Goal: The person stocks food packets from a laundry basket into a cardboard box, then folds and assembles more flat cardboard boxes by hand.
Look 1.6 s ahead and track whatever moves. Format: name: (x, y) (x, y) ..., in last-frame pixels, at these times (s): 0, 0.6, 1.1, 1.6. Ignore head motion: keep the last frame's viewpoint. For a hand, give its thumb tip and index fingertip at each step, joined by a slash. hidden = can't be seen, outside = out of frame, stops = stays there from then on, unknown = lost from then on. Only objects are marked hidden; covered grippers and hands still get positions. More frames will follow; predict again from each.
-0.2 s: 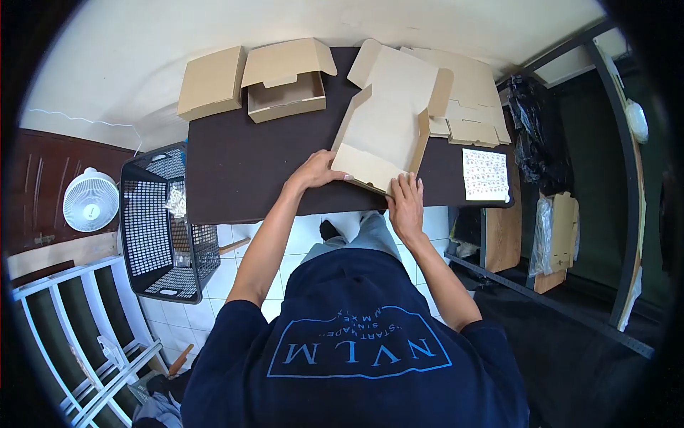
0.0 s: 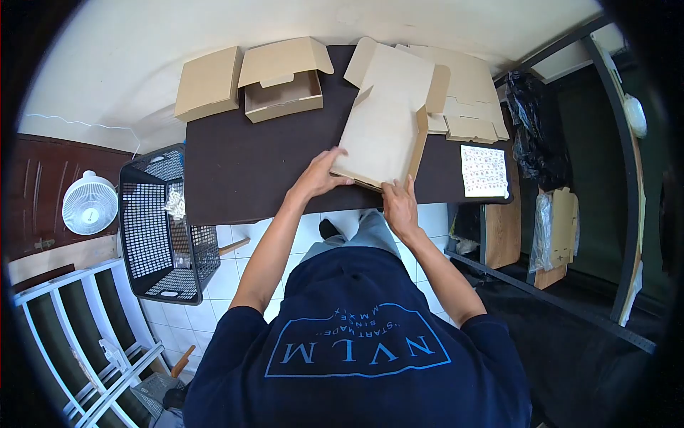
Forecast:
left hand: (351, 181)/(346, 158) (355, 189)/(358, 181) (359, 185)/(357, 183) (367, 189)/(369, 185)
right hand: (387, 197)/(386, 187) (382, 194)/(379, 191) (382, 192)/(380, 190) (371, 189)/(380, 192)

